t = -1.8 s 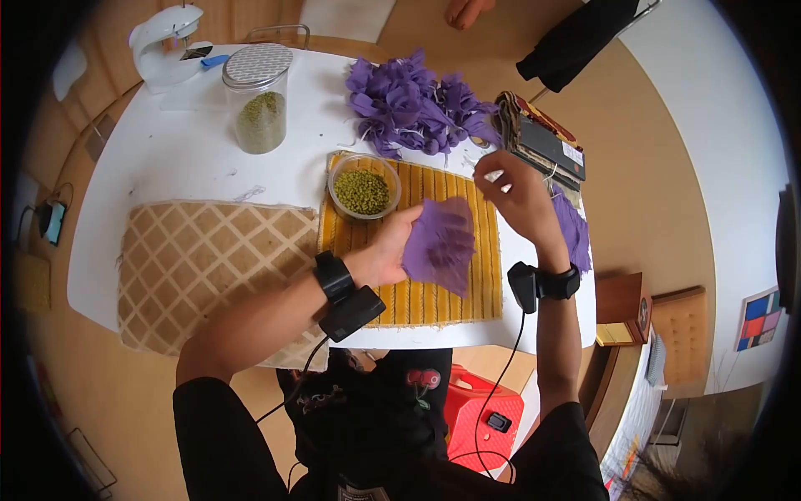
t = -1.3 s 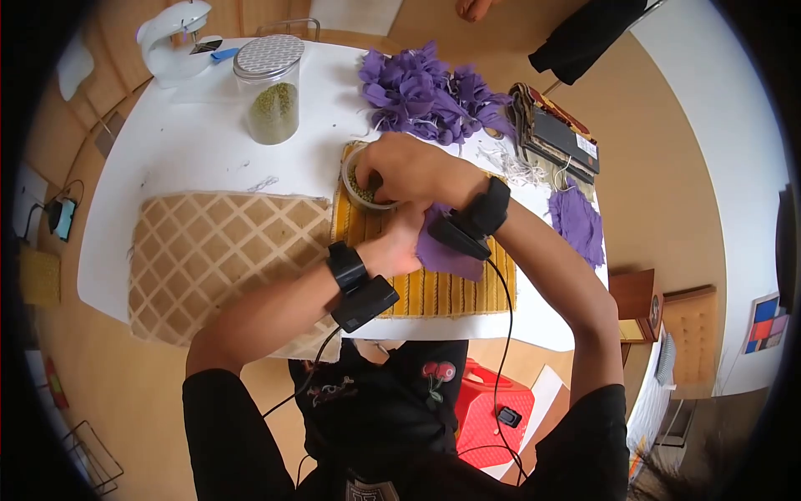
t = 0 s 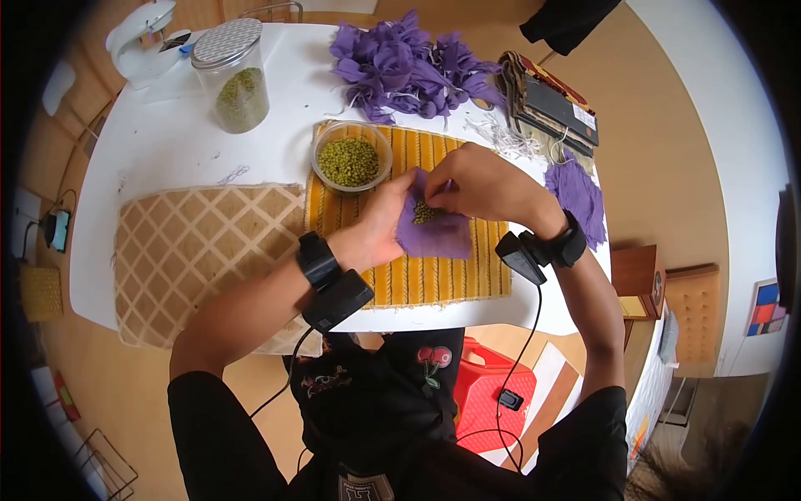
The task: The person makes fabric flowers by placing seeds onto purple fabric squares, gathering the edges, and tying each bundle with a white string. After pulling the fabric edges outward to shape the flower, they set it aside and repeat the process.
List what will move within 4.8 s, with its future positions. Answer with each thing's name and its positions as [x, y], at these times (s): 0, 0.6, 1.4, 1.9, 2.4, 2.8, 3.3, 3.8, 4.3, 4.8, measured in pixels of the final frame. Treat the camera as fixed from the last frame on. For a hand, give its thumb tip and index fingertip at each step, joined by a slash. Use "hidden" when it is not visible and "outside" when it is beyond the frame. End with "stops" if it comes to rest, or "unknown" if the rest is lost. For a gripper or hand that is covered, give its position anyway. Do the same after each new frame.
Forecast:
purple fabric square: [434, 225] [429, 226] [432, 224] [433, 224] [432, 225] [419, 209] [444, 206] [447, 208] [439, 193] [441, 193]
left hand: [417, 168]/[449, 182] [420, 159]/[457, 181] [418, 166]/[447, 178] [416, 167]/[448, 179] [413, 168]/[445, 179] [416, 170]/[450, 185] [443, 185]/[458, 192] [443, 191]/[455, 194] [430, 176]/[445, 180] [441, 187]/[447, 188]
right hand: [442, 203]/[435, 197] [360, 156]/[351, 149] [443, 203]/[433, 189] [440, 195]/[430, 187] [441, 206]/[432, 190] [437, 250]/[430, 232] [450, 193]/[454, 180] [458, 205]/[460, 195] [460, 222]/[466, 212] [455, 205]/[456, 202]

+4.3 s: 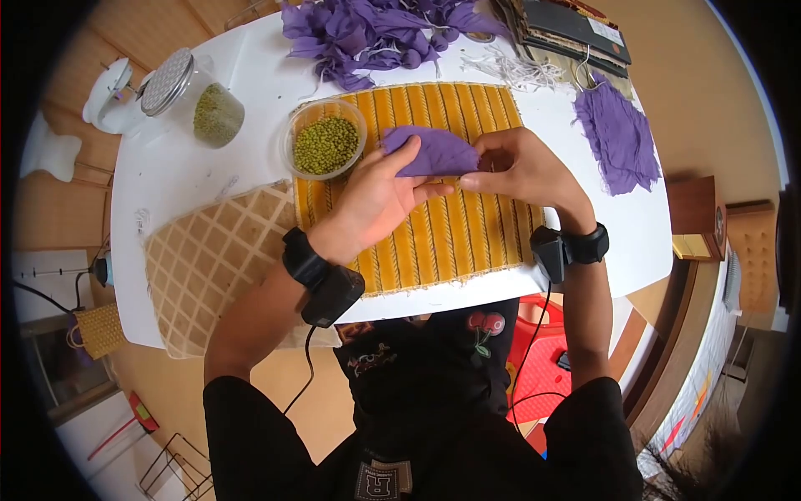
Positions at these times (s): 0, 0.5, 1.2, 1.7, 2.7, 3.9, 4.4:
left hand: [413, 135]/[437, 135] [428, 146]/[444, 143] [427, 151]/[419, 154] [426, 154]/[421, 156] [434, 166]/[432, 150] [450, 189]/[445, 164] [440, 184]/[435, 179]
right hand: [465, 182]/[474, 167] [453, 163]/[455, 158] [451, 167]/[448, 156] [449, 167]/[444, 161] [451, 173]/[444, 165] [441, 162]/[437, 159] [440, 170]/[437, 158]

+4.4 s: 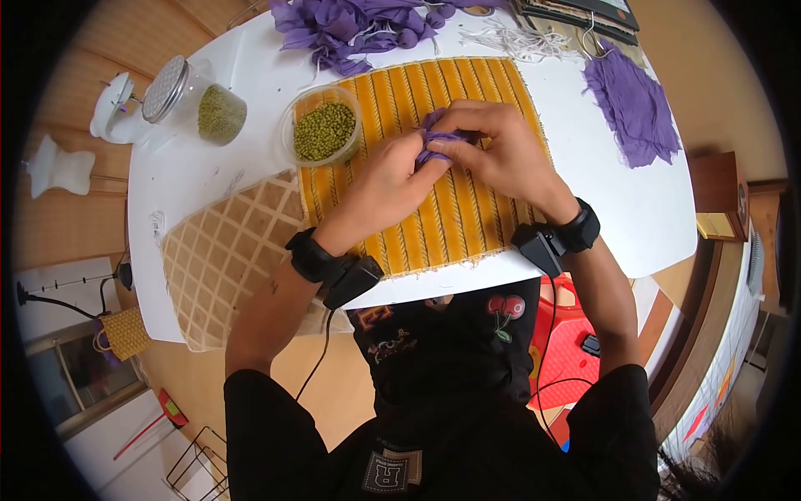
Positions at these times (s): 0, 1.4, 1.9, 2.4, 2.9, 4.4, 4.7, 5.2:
purple fabric square: [436, 137] [446, 146] [434, 165] [444, 153] [440, 149] [443, 145] [448, 142] [452, 141]
left hand: [443, 161]/[439, 157] [433, 136]/[445, 155] [434, 149]/[445, 165] [441, 142]/[450, 163] [441, 144]/[456, 158] [440, 155]/[448, 158] [436, 153]/[443, 153] [443, 153]/[459, 148]
right hand: [439, 147]/[436, 134] [450, 151]/[436, 127] [450, 151]/[444, 138] [453, 133]/[448, 126] [450, 131]/[447, 125] [447, 139]/[447, 132] [446, 141]/[447, 137] [451, 123]/[447, 120]

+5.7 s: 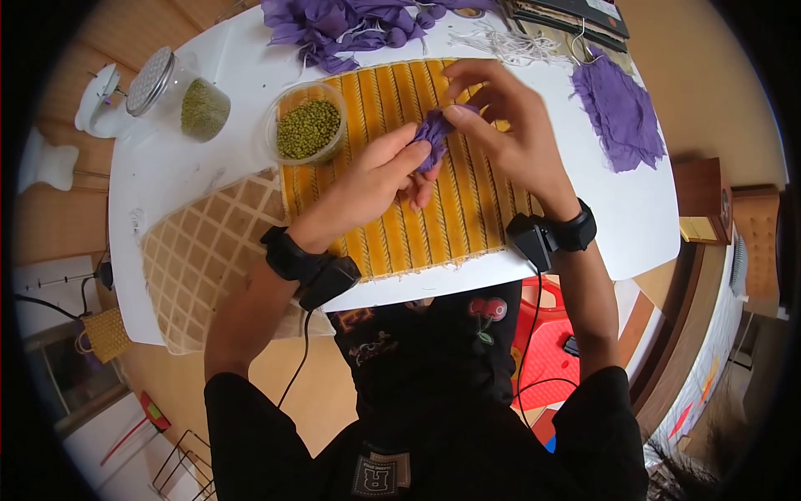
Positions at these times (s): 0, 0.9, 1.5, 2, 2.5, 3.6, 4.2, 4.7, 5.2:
purple fabric square: [432, 137] [430, 164] [437, 151] [427, 178] [416, 206] [466, 127] [458, 123] [448, 122] [425, 109]
left hand: [427, 145]/[433, 163] [432, 163]/[440, 177] [434, 164]/[434, 178] [421, 163]/[432, 173] [430, 182]/[426, 216] [456, 130]/[455, 115] [447, 144]/[438, 142] [449, 137]/[448, 133] [418, 125]/[420, 121]
right hand: [448, 114]/[446, 96] [444, 152]/[443, 146] [446, 146]/[440, 138] [432, 154]/[444, 145] [436, 204]/[450, 178] [467, 93]/[478, 132] [519, 68]/[517, 64] [543, 53]/[539, 57] [495, 163]/[485, 155]

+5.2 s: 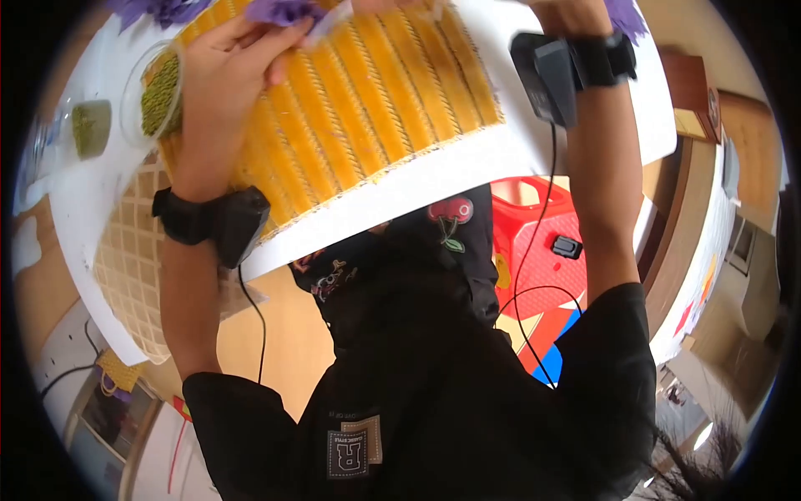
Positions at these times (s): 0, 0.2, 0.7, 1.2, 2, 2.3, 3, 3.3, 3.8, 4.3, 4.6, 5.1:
purple fabric square: [285, 11] [278, 8] [276, 15] [269, 17] [270, 26] [274, 27] [253, 10] [274, 24] [269, 7] [257, 6] [282, 12] [262, 5]
white string: [330, 20] [314, 75] [301, 31] [306, 33] [317, 37] [322, 47] [294, 12] [299, 12] outside [293, 24] [303, 1] [293, 9]
left hand: [279, 32]/[286, 27] [284, 31]/[294, 29] [285, 30]/[299, 38] [283, 29]/[297, 35] [297, 35]/[305, 30] [302, 39]/[306, 31] [266, 13]/[273, 1] [292, 16]/[293, 9] [276, 18]/[281, 10] [262, 15]/outside [289, 22]/[301, 11] [262, 18]/[280, 6]
right hand: [366, 38]/[346, 32] [326, 68]/[311, 64] [323, 27]/[317, 26] [298, 13]/[283, 18] [307, 17]/[315, 7] [301, 14]/[304, 11] [309, 25]/[315, 39] [317, 5]/[314, 4] outside [342, 30]/[335, 26] outside [331, 11]/[325, 8]

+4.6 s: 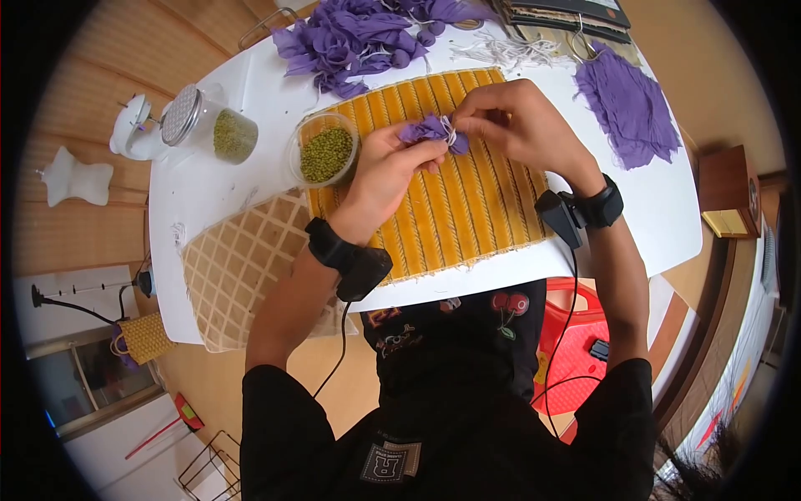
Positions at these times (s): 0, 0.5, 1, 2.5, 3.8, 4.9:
purple fabric square: [433, 132] [419, 120] [420, 119] [434, 125] [434, 122] [439, 129]
white string: [449, 130] [441, 133] [439, 138] [447, 127] [437, 149] [440, 140]
left hand: [438, 142]/[444, 134] [419, 130]/[430, 125] [416, 128]/[428, 128] [431, 138]/[443, 132] [432, 137]/[430, 118] [437, 145]/[423, 125]
right hand: [463, 130]/[462, 125] [466, 144]/[461, 140] [466, 159]/[465, 155] [467, 113]/[465, 119] [457, 159]/[456, 157] [454, 136]/[454, 132]

